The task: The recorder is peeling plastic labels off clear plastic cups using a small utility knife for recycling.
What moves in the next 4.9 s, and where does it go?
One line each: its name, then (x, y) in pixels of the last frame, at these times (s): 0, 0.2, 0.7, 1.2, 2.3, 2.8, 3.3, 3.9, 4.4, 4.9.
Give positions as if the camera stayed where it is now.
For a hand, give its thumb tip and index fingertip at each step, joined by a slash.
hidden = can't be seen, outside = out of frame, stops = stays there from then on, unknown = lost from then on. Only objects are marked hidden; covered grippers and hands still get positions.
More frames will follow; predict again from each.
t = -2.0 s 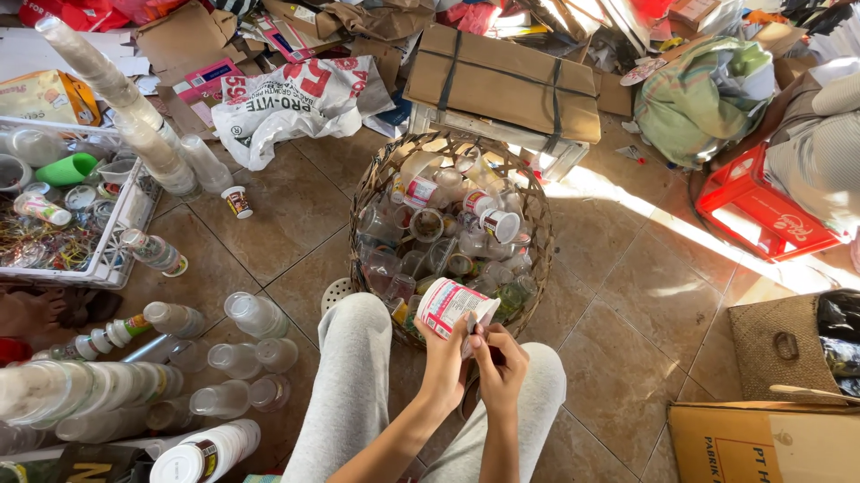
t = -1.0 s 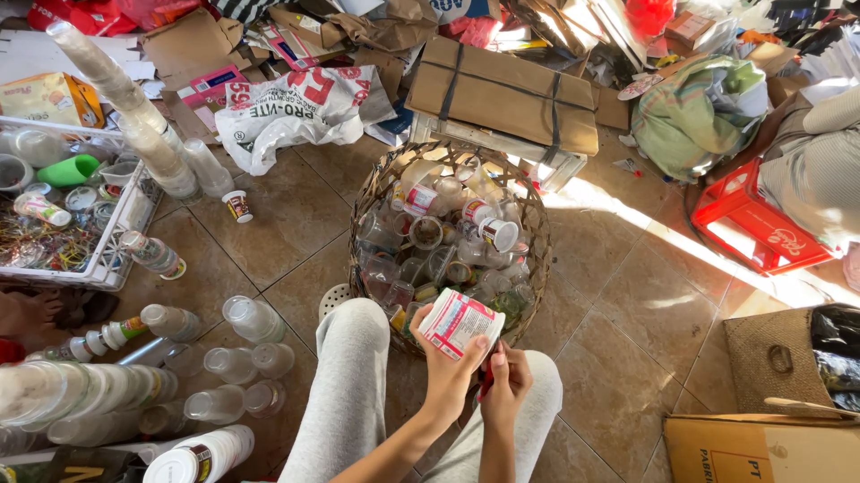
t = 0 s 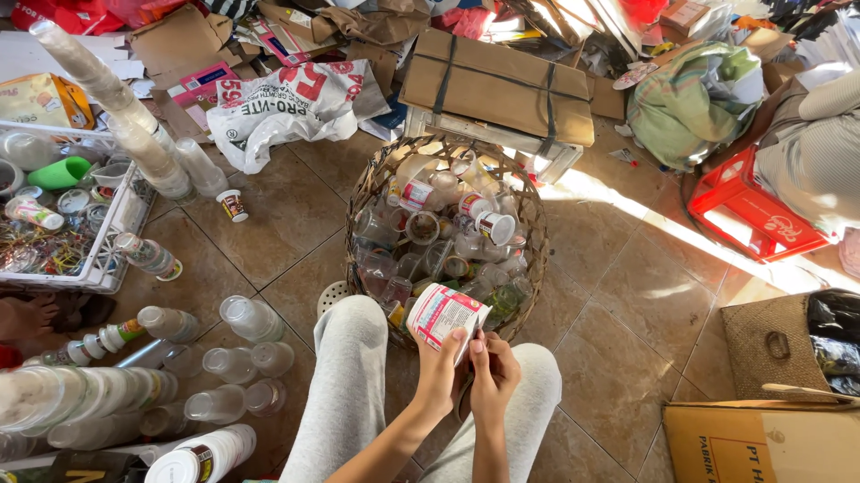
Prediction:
white plastic cup with pink label: (447, 319) (448, 322) (457, 317) (456, 324) (441, 325) (429, 307) (427, 297) (427, 301) (435, 303) (444, 319)
small red utility knife: (481, 349) (485, 345) (487, 347) (490, 345) (486, 339) (480, 356) (471, 361) (475, 364) (488, 357) (507, 359)
left hand: (466, 336)/(439, 307) (464, 339)/(438, 309) (451, 333)/(469, 314) (463, 337)/(461, 316) (453, 341)/(450, 319) (423, 312)/(441, 297) (409, 302)/(438, 293) (412, 308)/(437, 296) (423, 304)/(442, 297) (435, 313)/(447, 308)
right hand: (476, 343)/(472, 351) (482, 341)/(478, 348) (480, 346)/(478, 351) (482, 337)/(478, 342) (477, 335)/(470, 338) (466, 346)/(465, 356) (449, 351)/(456, 360) (452, 352)/(459, 354) (468, 343)/(473, 346) (492, 336)/(496, 343)

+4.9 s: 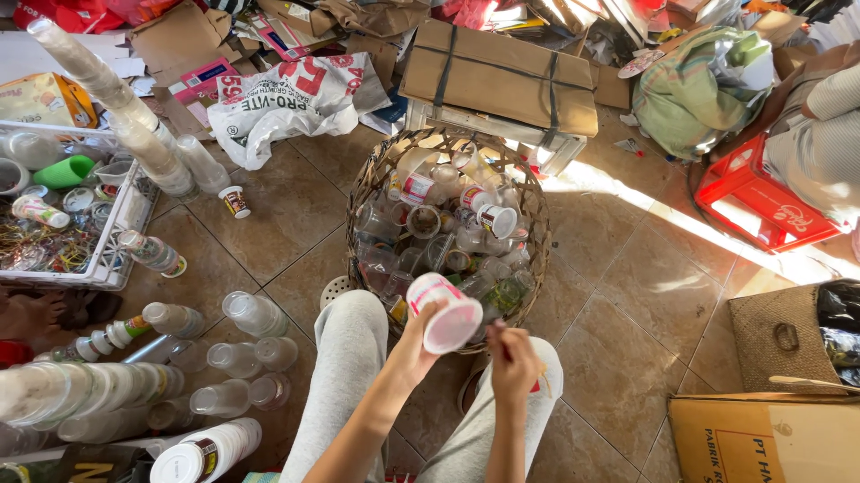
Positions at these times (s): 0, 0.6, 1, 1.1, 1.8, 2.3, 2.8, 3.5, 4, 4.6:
white plastic cup with pink label: (443, 313) (436, 314) (446, 313) (443, 310) (446, 314) (409, 291) (396, 286) (397, 309) (373, 343) (466, 302)
small red utility knife: (508, 352) (493, 340) (499, 340) (496, 337) (487, 332) (451, 345) (442, 351) (453, 365) (518, 407) (482, 349)
woven basket of plastic cups: (449, 235) (449, 235) (449, 235) (449, 235) (449, 235) (448, 239) (448, 240) (439, 274) stops
left hand: (434, 306)/(446, 302) (418, 295)/(442, 299) (439, 310)/(451, 301) (440, 309)/(444, 296) (442, 309)/(447, 300) (404, 282)/(410, 280) (386, 278)/(402, 276) (383, 293)/(402, 294) (360, 321)/(375, 315) (457, 301)/(460, 285)
right hand: (492, 328)/(496, 336) (455, 336)/(505, 301) (473, 325)/(483, 321) (471, 323)/(480, 323) (467, 316)/(476, 326) (441, 342)/(438, 337) (439, 353)/(435, 348) (438, 367)/(436, 356) (523, 373)/(528, 358) (460, 346)/(468, 336)

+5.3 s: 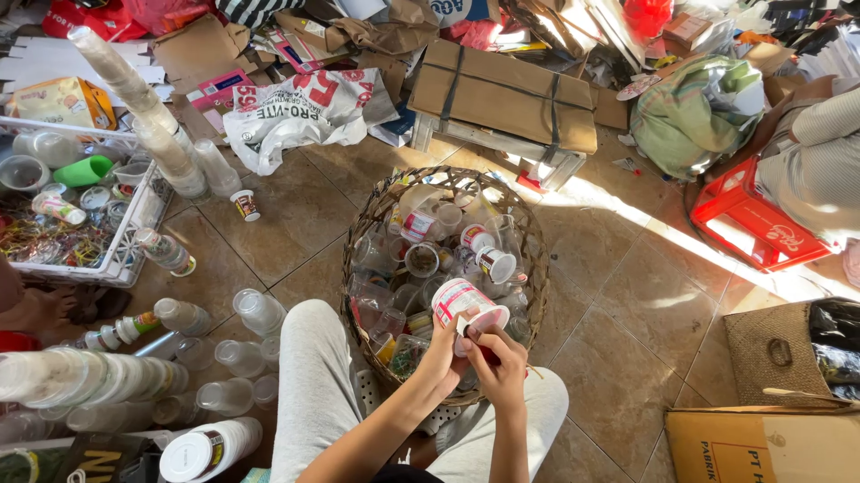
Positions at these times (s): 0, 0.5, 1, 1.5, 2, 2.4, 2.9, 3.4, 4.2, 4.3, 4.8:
white plastic cup with pink label: (468, 311) (463, 309) (451, 302) (450, 303) (459, 316) (458, 314) (457, 314) (445, 314) (451, 315) (450, 316) (445, 311)
small red utility knife: (484, 350) (484, 349) (467, 343) (475, 353) (483, 352) (487, 355) (485, 352) (531, 352) (481, 354) stops
left hand: (468, 315)/(459, 302) (466, 314)/(453, 298) (450, 311)/(436, 297) (451, 307)/(448, 289) (461, 321)/(456, 303) (462, 321)/(459, 301) (462, 321)/(455, 300) (445, 323)/(445, 306) (444, 326)/(452, 307) (442, 323)/(452, 308) (454, 334)/(431, 288)
right hand: (463, 342)/(469, 341) (465, 341)/(470, 343) (456, 326)/(455, 330) (460, 343)/(463, 346) (466, 339)/(469, 347) (473, 341)/(473, 349) (468, 338)/(470, 341) (523, 344)/(522, 336) (470, 350)/(470, 347) (470, 351)/(470, 347) (478, 349)/(474, 346)

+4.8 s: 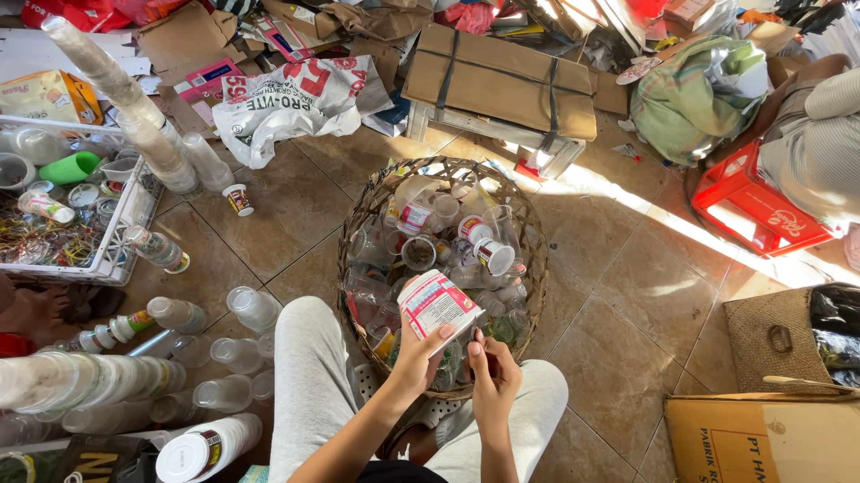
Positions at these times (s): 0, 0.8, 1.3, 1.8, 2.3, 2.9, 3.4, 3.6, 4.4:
white plastic cup with pink label: (439, 309) (459, 322) (451, 323) (443, 322) (445, 318) (448, 304) (441, 307) (440, 307) (435, 311)
small red utility knife: (482, 350) (488, 355) (484, 350) (481, 349) (482, 343) (501, 346) (495, 349) (494, 351) (487, 357)
left hand: (449, 333)/(425, 285) (458, 344)/(463, 311) (459, 349)/(453, 318) (454, 344)/(435, 303) (444, 327)/(446, 302) (420, 303)/(440, 288) (413, 298)/(443, 297) (413, 298)/(443, 297) (403, 294)/(456, 287)
right hand: (474, 347)/(471, 344) (480, 351)/(479, 355) (483, 349)/(476, 355) (478, 346)/(481, 333) (474, 344)/(481, 318) (487, 341)/(493, 319) (479, 345)/(483, 322) (476, 347)/(480, 324) (469, 353)/(469, 332)

